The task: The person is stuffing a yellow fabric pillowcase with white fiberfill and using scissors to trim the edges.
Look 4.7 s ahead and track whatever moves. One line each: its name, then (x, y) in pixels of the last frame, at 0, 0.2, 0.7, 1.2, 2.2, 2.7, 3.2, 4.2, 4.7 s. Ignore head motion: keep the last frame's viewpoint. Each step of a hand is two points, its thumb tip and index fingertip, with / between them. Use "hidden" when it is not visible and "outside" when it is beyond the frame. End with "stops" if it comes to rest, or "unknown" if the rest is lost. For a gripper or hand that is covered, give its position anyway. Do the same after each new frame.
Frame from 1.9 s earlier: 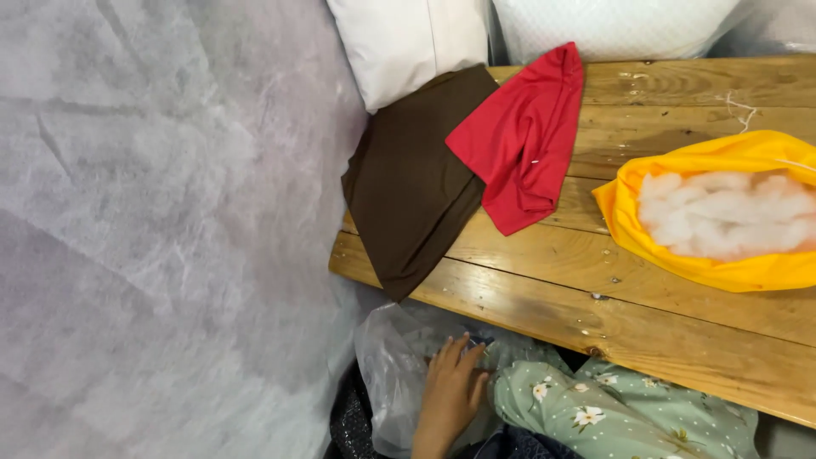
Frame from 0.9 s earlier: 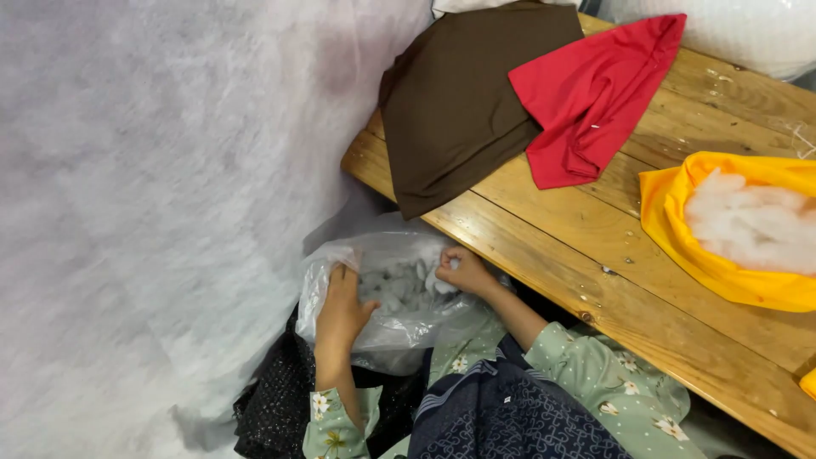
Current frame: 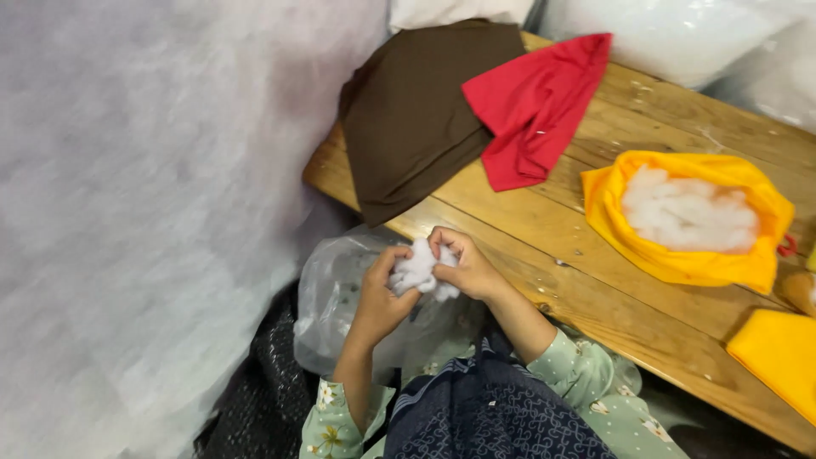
yellow fabric pillowcase: (689, 219) (689, 219) (689, 219) (689, 219) (689, 219) (689, 219) (673, 218) (668, 215) (686, 199)
clump of white fiberfill: (423, 269) (509, 242) (705, 204) (700, 198) (741, 185) (718, 183) (678, 213) (681, 218) (706, 198)
left hand: (425, 287)/(413, 256) (505, 261)/(502, 226) (684, 200)/(716, 184) (685, 217)/(695, 194) (689, 213)/(733, 161) (677, 221)/(716, 164) (637, 215)/(658, 203) (652, 250)/(655, 211) (658, 224)/(683, 182)
right hand: (432, 274)/(436, 260) (516, 251)/(527, 238) (722, 202)/(740, 198) (676, 225)/(692, 192) (733, 224)/(751, 199) (697, 222)/(692, 187) (704, 238)/(698, 225) (673, 250)/(679, 216) (707, 250)/(746, 209)

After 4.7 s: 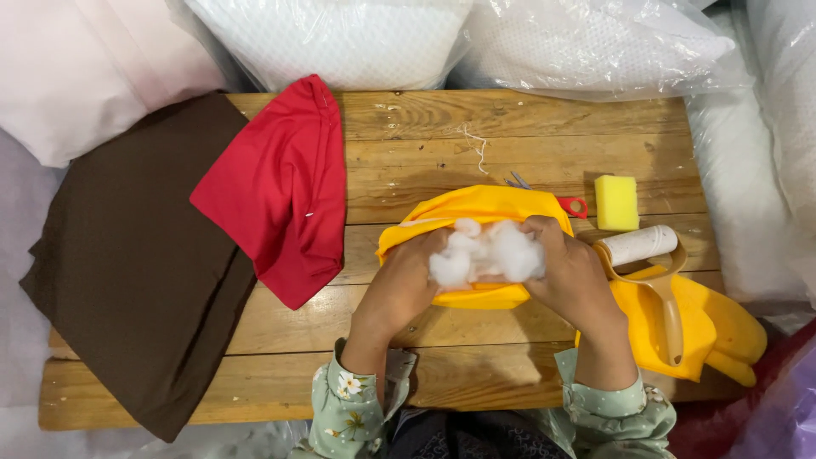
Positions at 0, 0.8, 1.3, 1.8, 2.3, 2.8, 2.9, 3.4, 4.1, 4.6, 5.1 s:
yellow fabric pillowcase: (474, 245) (478, 242) (484, 239) (482, 238) (476, 233) (481, 229) (481, 229) (473, 229) (475, 235) (473, 252) (476, 231)
clump of white fiberfill: (485, 254) (484, 265) (463, 261) (471, 258) (471, 250) (480, 242) (480, 242) hidden hidden hidden hidden
left hand: (461, 290)/(462, 230) (462, 271)/(474, 238) (455, 260)/(461, 227) (464, 273)/(461, 221) (447, 248)/(469, 217) (443, 255)/(446, 218) (397, 235)/(405, 211) (385, 211)/(402, 223) (376, 246)/(378, 240) (398, 239)/(387, 232) (393, 220)/(394, 221)
right hand: (519, 275)/(529, 229) (510, 271)/(491, 232) (467, 289)/(465, 266) (485, 258)/(486, 231) (476, 254)/(475, 252) (572, 210)/(568, 205) (565, 208)/(561, 206) (549, 229)/(537, 213) (589, 237)/(582, 211) (567, 266)/(576, 247) (561, 241)/(570, 238)

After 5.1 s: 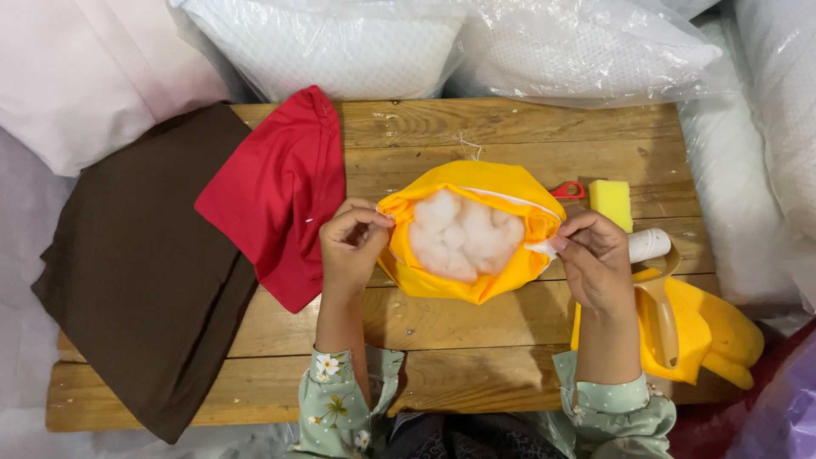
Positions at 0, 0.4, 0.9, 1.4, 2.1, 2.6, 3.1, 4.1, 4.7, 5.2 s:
yellow fabric pillowcase: (469, 231) (462, 234) (452, 247) (478, 248) (461, 234) (462, 230) (456, 234) stops
red-handled scissors: (565, 194) (565, 194) (565, 194) (557, 205) (540, 214) (549, 208) (574, 196) (539, 248) (587, 224) (580, 227)
left hand: (390, 222)/(390, 223) (381, 221)/(386, 216) (518, 286)/(511, 222) (486, 260)/(511, 218) (488, 213)/(478, 220) (489, 219)/(496, 217) (513, 261)/(516, 229) (495, 235)/(486, 235) (494, 238)/(481, 221) (499, 243)/(496, 234)
right hand: (554, 242)/(563, 239) (559, 265)/(555, 238) (540, 291)/(523, 250) (572, 211)/(560, 192) (550, 236)/(540, 196) (556, 227)/(553, 205) (583, 212)/(578, 173) (504, 250)/(520, 239) (537, 228)/(561, 224) (531, 236)/(555, 227)

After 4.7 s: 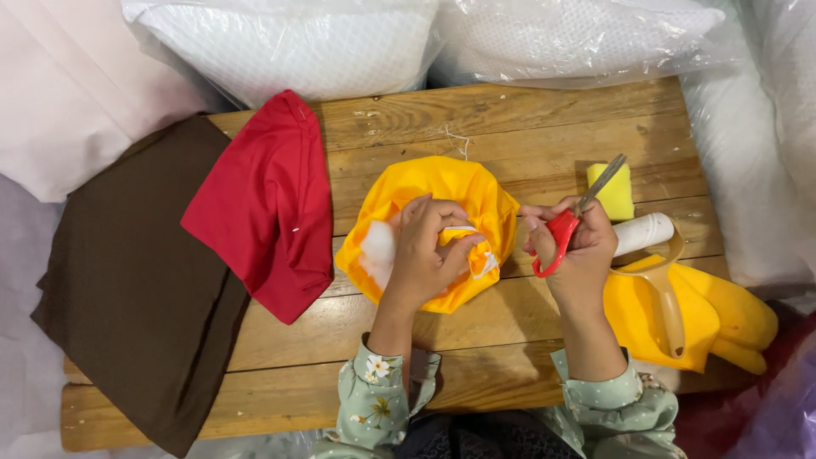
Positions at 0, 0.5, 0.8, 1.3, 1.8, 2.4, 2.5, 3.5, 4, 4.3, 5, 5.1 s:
red-handled scissors: (574, 218) (568, 221) (583, 220) (545, 281) (514, 275) (512, 267) (513, 267) (526, 260) (578, 234) (613, 208) (572, 219) (566, 223)
left hand: (479, 237)/(464, 220) (484, 241)/(481, 232) (495, 265)/(492, 240) (481, 239)/(486, 238) (459, 219)/(465, 215) (451, 214)/(461, 210) (451, 214)/(461, 211) (481, 238)/(478, 215) (485, 245)/(479, 224) (488, 247)/(481, 226) (481, 246)/(481, 228) (478, 246)/(480, 228)
right hand: (524, 223)/(550, 216) (520, 230)/(545, 219) (535, 227)/(563, 218) (556, 316)/(518, 296) (547, 277)/(504, 291) (536, 262)/(503, 279) (535, 262)/(502, 280) (544, 265)/(519, 273) (609, 237)/(567, 242) (648, 191)/(601, 200) (543, 227)/(572, 217) (542, 224)/(564, 215)

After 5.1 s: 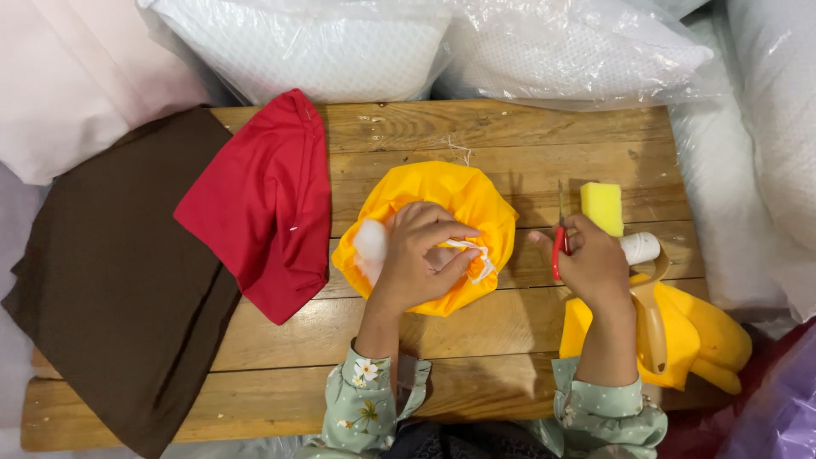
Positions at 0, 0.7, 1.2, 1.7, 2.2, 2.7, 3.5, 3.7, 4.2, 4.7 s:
red-handled scissors: (560, 236) (521, 264) (544, 258) (572, 250) (542, 252) (558, 249) (596, 238) (642, 227) (534, 274) (543, 262)
left hand: (475, 253)/(478, 236) (469, 246)/(472, 239) (462, 237)/(468, 232) (471, 242)/(475, 236) (474, 242)/(482, 235) (507, 286)/(493, 250) (466, 250)/(483, 261) (472, 244)/(476, 259) (467, 248)/(474, 248) (462, 238)/(472, 248)
right hand: (535, 236)/(556, 228) (485, 275)/(504, 254) (504, 268)/(522, 254) (529, 247)/(558, 240) (498, 263)/(522, 247) (515, 264)/(539, 248) (581, 237)/(587, 225) (598, 212)/(640, 210) (506, 300)/(515, 269) (525, 273)/(531, 254)

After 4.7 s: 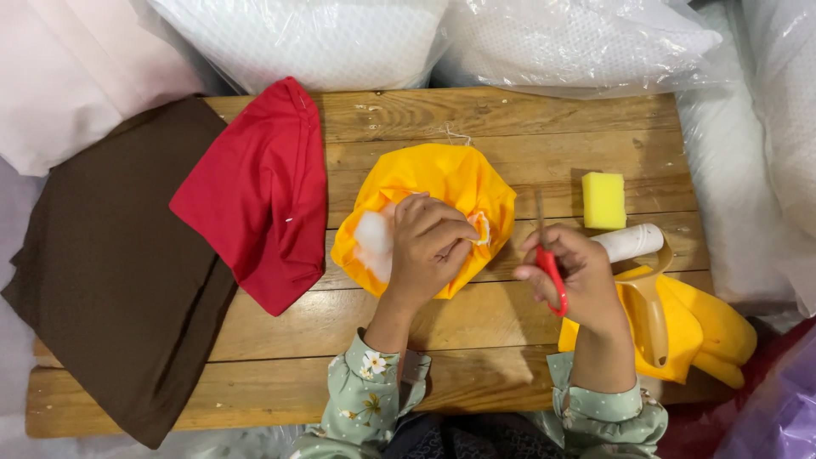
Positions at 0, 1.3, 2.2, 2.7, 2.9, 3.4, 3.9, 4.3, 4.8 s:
yellow fabric pillowcase: (425, 219) (411, 212) stops
red-handled scissors: (546, 255) (502, 266) (500, 268) (494, 269) stops
left hand: (464, 231)/(474, 240) (458, 213)/(468, 230) (460, 215)/(472, 233) (462, 214)/(471, 232) (463, 214)/(472, 232) (467, 216)/(470, 236) (469, 215)/(473, 235) (466, 213)/(471, 234) (460, 214)/(467, 236)
right hand: (528, 266)/(534, 247) (491, 290)/(503, 269) (481, 288)/(500, 272) (477, 292)/(493, 278) (471, 301)/(496, 274) (472, 297)/(494, 277) (475, 292)/(496, 283) (479, 285)/(496, 280) (460, 305)/(493, 270)

